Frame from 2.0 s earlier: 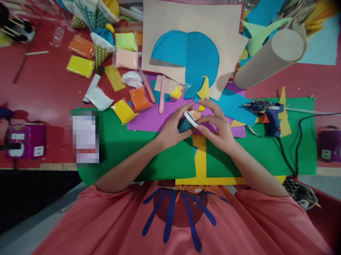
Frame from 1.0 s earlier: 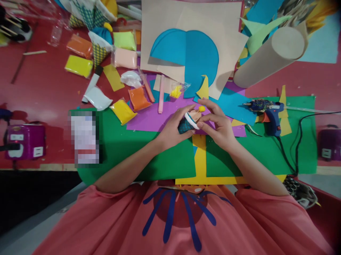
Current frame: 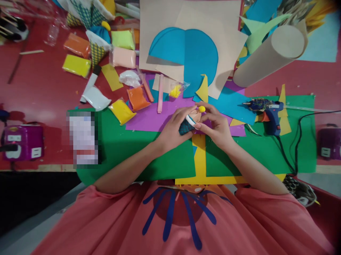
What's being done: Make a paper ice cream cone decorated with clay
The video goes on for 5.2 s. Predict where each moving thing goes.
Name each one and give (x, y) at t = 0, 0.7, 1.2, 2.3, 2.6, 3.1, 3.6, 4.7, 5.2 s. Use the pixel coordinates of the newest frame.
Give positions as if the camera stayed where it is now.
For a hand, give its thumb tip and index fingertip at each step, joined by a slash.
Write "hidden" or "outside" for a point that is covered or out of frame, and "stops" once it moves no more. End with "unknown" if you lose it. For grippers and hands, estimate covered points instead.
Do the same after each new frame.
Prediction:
left hand: (192, 130)/(197, 107) (195, 126)/(198, 115) (199, 127)/(195, 115) (197, 127)/(191, 110) (197, 127)/(192, 111) (195, 124)/(195, 114) (199, 125)/(195, 127) (197, 126)/(191, 116) (195, 121)/(191, 113)
right hand: (194, 124)/(196, 127) (202, 118)/(201, 124) (197, 121)/(197, 123) (198, 120)/(201, 125) (205, 114)/(203, 119) (200, 121)/(198, 123) (201, 121)/(200, 124) (200, 119)/(199, 121) (201, 118)/(200, 121)

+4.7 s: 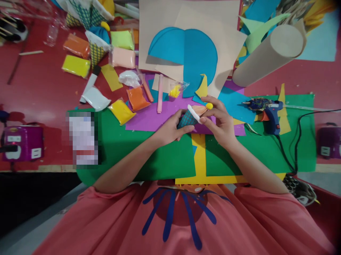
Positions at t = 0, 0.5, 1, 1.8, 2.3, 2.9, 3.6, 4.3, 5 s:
left hand: (197, 126)/(191, 116) (195, 121)/(191, 112) (196, 121)/(189, 112) (195, 122)/(187, 111) (195, 124)/(189, 111) (195, 125)/(190, 111) (193, 125)/(187, 110) (192, 124)/(187, 110) (190, 125)/(187, 110)
right hand: (200, 119)/(199, 121) (201, 117)/(200, 120) (201, 118)/(201, 117) (200, 118)/(201, 116) (200, 121)/(202, 115) (201, 120)/(200, 122) (198, 119)/(199, 120) (201, 117)/(201, 115) (201, 117)/(200, 119)

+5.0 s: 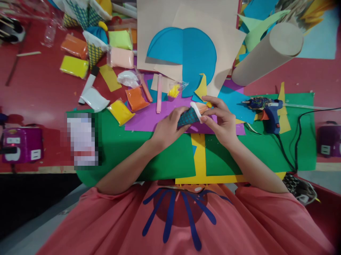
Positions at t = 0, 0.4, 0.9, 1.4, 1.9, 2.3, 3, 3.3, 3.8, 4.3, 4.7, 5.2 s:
left hand: (189, 125)/(186, 110) (195, 125)/(190, 117) (196, 127)/(186, 117) (196, 129)/(186, 115) (196, 130)/(185, 115) (196, 130)/(186, 115) (195, 128)/(185, 113) (194, 128)/(184, 113) (195, 129)/(184, 114) (195, 124)/(183, 116) (197, 126)/(185, 118) (195, 119)/(190, 118)
right hand: (200, 117)/(199, 119) (195, 125)/(195, 124) (196, 124)/(194, 123) (196, 124)/(195, 124) (196, 123)/(195, 124) (199, 121)/(198, 124) (198, 121)/(198, 121) (199, 120)/(198, 123) (200, 120)/(199, 123) (202, 119)/(197, 116) (203, 118)/(198, 119) (200, 124)/(190, 111)

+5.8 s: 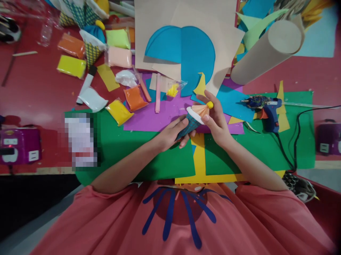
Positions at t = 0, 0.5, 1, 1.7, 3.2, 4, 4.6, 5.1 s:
blue paper ice cream cone with white clay rim: (194, 118) (196, 116) (203, 117) (195, 117) (193, 119) (197, 117) (198, 117) (200, 116)
left hand: (192, 117)/(194, 123) (190, 111)/(201, 127) (185, 122)/(185, 116) (189, 121)/(187, 122) (189, 123)/(187, 127) (192, 129)/(191, 120) (191, 128)/(193, 120) (190, 130)/(198, 117)
right hand: (204, 117)/(203, 87) (192, 129)/(187, 111) (192, 126)/(198, 95) (191, 127)/(189, 102) (188, 124)/(190, 112) (196, 116)/(195, 109) (199, 115)/(197, 109) (200, 114)/(197, 108)

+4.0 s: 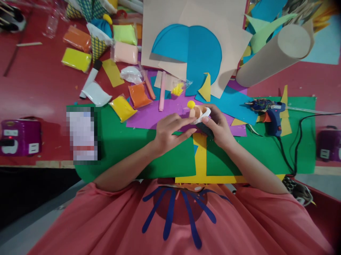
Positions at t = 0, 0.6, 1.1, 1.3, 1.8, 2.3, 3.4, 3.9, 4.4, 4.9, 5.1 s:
left hand: (196, 129)/(196, 119) (195, 128)/(198, 120) (194, 130)/(203, 117) (195, 132)/(202, 118) (193, 120)/(187, 124) (189, 118)/(186, 119) (191, 118)/(190, 119) (191, 121)/(194, 110) (189, 124)/(189, 111) (188, 119)/(189, 107) (189, 120)/(190, 113)
right hand: (202, 116)/(199, 109) (204, 115)/(201, 109) (206, 114)/(201, 108) (204, 115)/(201, 108) (193, 124)/(193, 106) (196, 122)/(194, 109) (196, 123)/(197, 105) (195, 123)/(195, 107) (195, 124)/(196, 99) (196, 123)/(192, 104) (195, 125)/(191, 106)

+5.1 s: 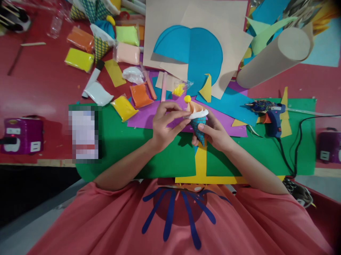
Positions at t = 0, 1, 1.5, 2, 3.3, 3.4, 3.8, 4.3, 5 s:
blue paper ice cream cone with white clay rim: (198, 117) (200, 117) (199, 117) (199, 117) (191, 121) (190, 122) stops
left hand: (190, 120)/(191, 113) (190, 121)/(195, 114) (188, 123)/(197, 111) (186, 130)/(199, 114) (187, 121)/(191, 98) (188, 120)/(190, 97) (190, 119)/(196, 112) stops
right hand: (196, 126)/(192, 107) (196, 126)/(192, 115) (194, 127)/(189, 111) (195, 127)/(191, 111) (191, 126)/(194, 106) (187, 129)/(194, 106) (189, 127)/(190, 111) stops

